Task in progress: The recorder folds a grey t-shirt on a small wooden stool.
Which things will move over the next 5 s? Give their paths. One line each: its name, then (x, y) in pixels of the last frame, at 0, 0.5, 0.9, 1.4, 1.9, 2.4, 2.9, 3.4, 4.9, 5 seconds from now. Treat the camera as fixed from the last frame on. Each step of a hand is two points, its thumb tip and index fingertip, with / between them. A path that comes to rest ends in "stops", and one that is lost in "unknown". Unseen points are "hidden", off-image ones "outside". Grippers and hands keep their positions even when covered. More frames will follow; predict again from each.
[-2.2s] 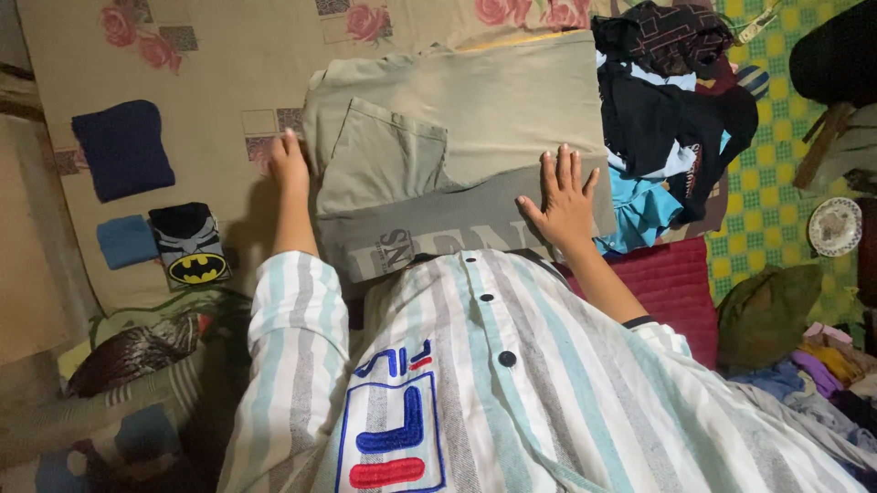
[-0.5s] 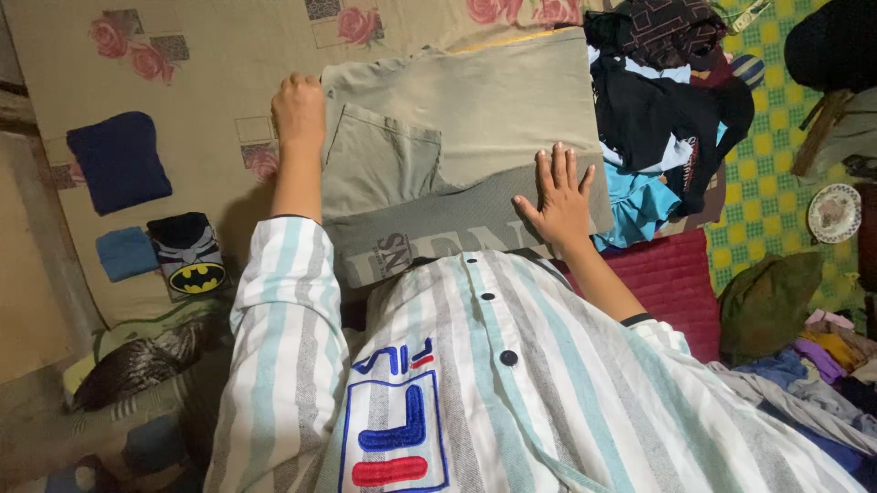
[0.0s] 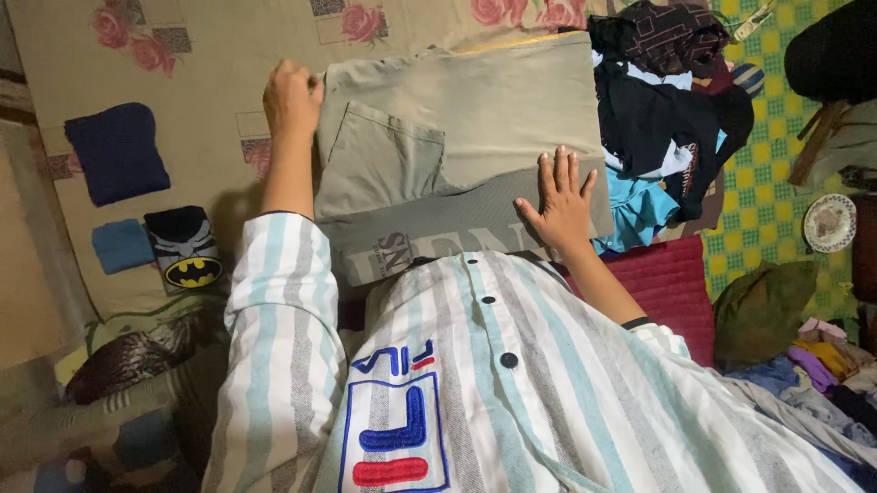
grey t-shirt: (459, 157) (461, 157) (461, 157) (459, 157) (460, 157) (457, 157) (452, 157) (447, 155) stops
left hand: (318, 84)/(307, 82) (312, 83)/(307, 81) (304, 79)/(303, 80) (285, 65)/(287, 83) (301, 76)/(288, 91) (324, 96)/(319, 88) (360, 169)/(345, 135) (351, 165)/(338, 139) (337, 230)/(350, 221) (339, 234)/(350, 228)
right hand: (517, 200)/(544, 154) (517, 200)/(544, 154) (517, 200)/(544, 154) (518, 199)/(546, 153) (518, 199)/(545, 154) (515, 201)/(543, 154) (515, 197)/(540, 154) (529, 180)/(546, 145) (445, 198)/(427, 195) (444, 208)/(427, 205)

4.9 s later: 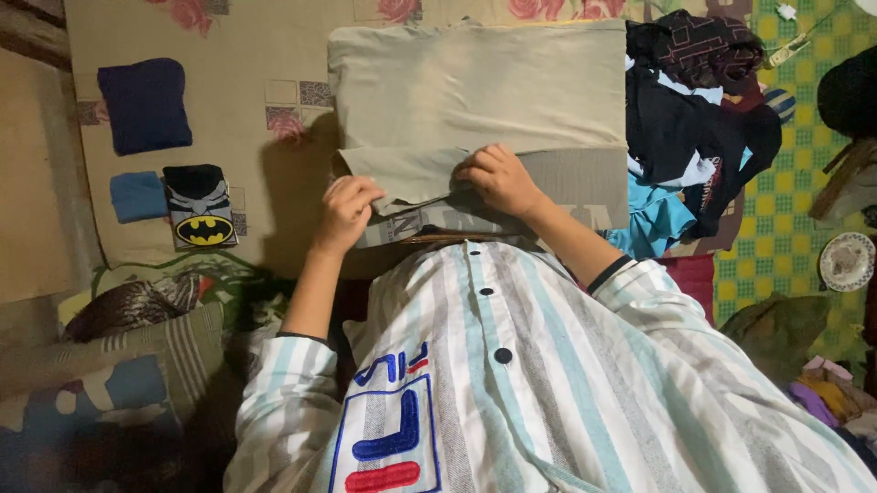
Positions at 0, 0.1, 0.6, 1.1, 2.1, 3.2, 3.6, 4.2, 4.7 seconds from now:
left hand: (365, 202)/(379, 194) (365, 206)/(378, 201) (339, 148)/(319, 148) (341, 149)/(319, 143) (366, 166)/(367, 144) (419, 184)/(414, 144) (419, 192)/(407, 148) (430, 224)/(411, 173) (426, 215)/(406, 177)
right hand: (476, 182)/(459, 176) (474, 191)/(458, 185) (456, 146)/(470, 149) (461, 129)/(478, 139) (462, 135)/(457, 123) (474, 185)/(491, 134) (563, 171)/(606, 138) (535, 216)/(561, 175) (537, 218)/(559, 177)

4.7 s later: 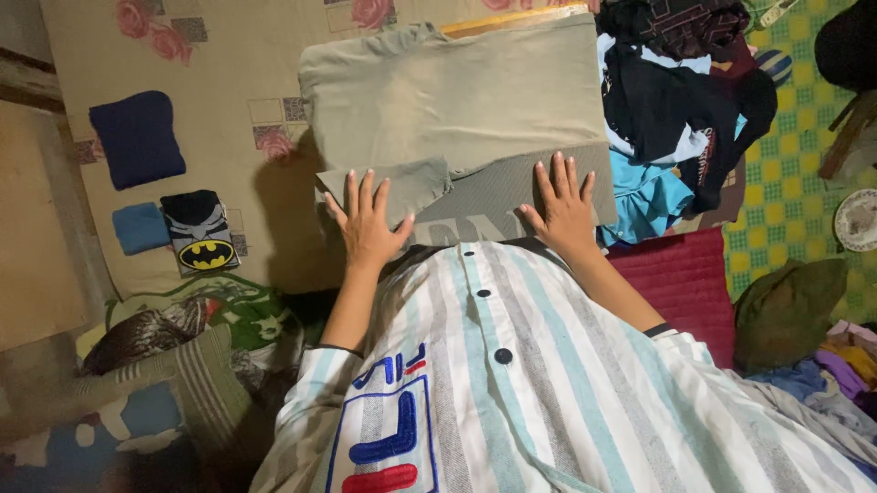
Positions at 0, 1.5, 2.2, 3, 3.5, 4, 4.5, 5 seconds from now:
grey t-shirt: (456, 138) (446, 136) (451, 134) (452, 136) (456, 149) (456, 149) (467, 183) (463, 191)
left hand: (410, 216)/(385, 180) (471, 193)/(471, 158) (446, 151)/(435, 111) (424, 56)/(437, 44) (363, 57)/(364, 51) (339, 87)/(334, 54) (356, 239)/(372, 229) (372, 283)/(391, 249)
right hand: (521, 207)/(539, 163) (475, 88)/(477, 50) (562, 66)/(577, 28) (591, 40)/(587, 8) (601, 52)/(606, 38) (621, 75)/(632, 61) (644, 163)/(647, 161) (626, 187)/(627, 175)

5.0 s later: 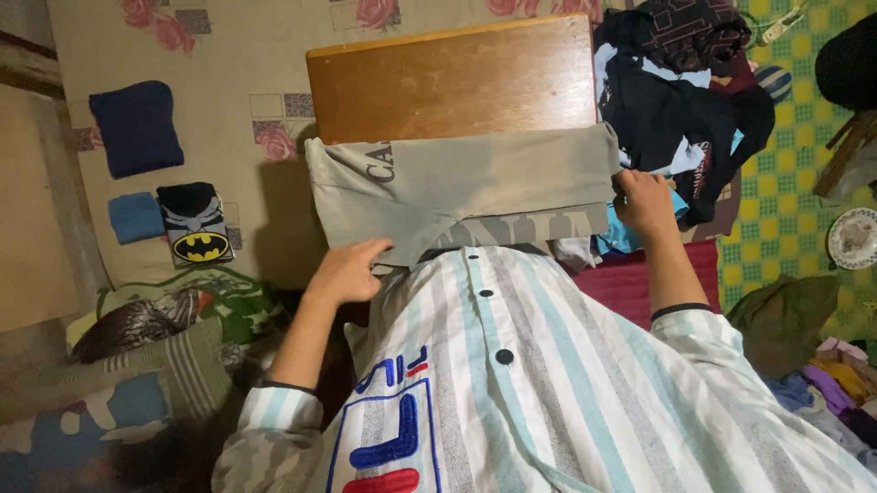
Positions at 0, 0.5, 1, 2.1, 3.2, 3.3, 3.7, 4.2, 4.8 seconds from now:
grey t-shirt: (463, 189) (455, 188) (447, 182) (444, 181) (450, 150) stops
left hand: (370, 275)/(390, 242) (304, 123)/(299, 152) (294, 154)/(300, 165) (290, 148)/(288, 145) (296, 118)/(293, 91) (341, 118)/(353, 95) (407, 164)/(400, 112) (409, 177)/(395, 109) (409, 178)/(395, 109)
right hand: (621, 192)/(622, 181) (602, 127)/(608, 115) (560, 133)/(574, 105) (556, 131)/(571, 104) (543, 94)/(553, 70) (572, 84)/(582, 63) (626, 88)/(612, 109) (636, 91)/(631, 106) (638, 99)/(629, 118)

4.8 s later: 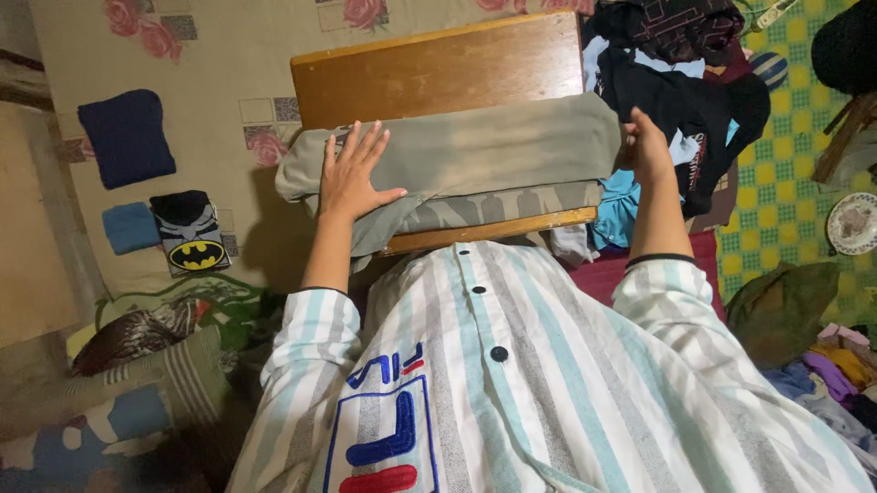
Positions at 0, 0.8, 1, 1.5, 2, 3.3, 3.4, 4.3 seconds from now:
left hand: (404, 198)/(388, 130) (404, 198)/(388, 130) (405, 197)/(388, 129) (405, 198)/(388, 130) (407, 203)/(388, 131) (414, 203)/(391, 129) (416, 199)/(394, 125) (283, 162)/(293, 175)
right hand: (633, 110)/(624, 130) (633, 118)/(611, 141) (607, 161)/(589, 161) (640, 157)/(647, 150) (580, 135)/(578, 105) (522, 142)/(542, 100) (525, 138)/(545, 96) (527, 129)/(548, 87)

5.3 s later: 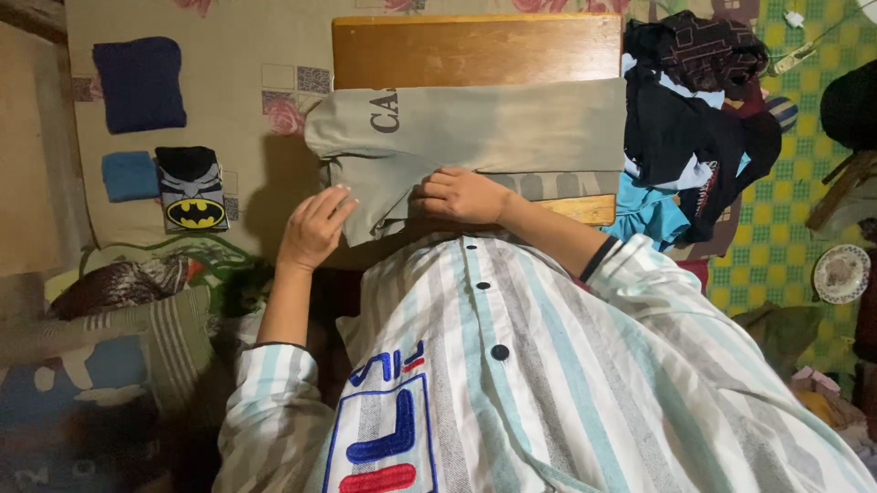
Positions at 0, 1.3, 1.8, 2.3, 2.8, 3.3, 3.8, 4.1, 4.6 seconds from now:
left hand: (333, 215)/(350, 200) (363, 231)/(363, 226) (361, 229)/(360, 219) (357, 252)/(376, 210) (338, 156)/(341, 169) (334, 141)/(332, 136) (342, 149)/(331, 140) (396, 158)/(386, 133) (384, 151)/(339, 110)
right hand: (431, 215)/(418, 203) (444, 199)/(439, 193) (442, 230)/(430, 200) (442, 213)/(425, 203) (441, 143)/(449, 162) (438, 139)/(447, 127) (433, 145)/(434, 119) (410, 164)/(402, 132) (409, 173)/(414, 121)

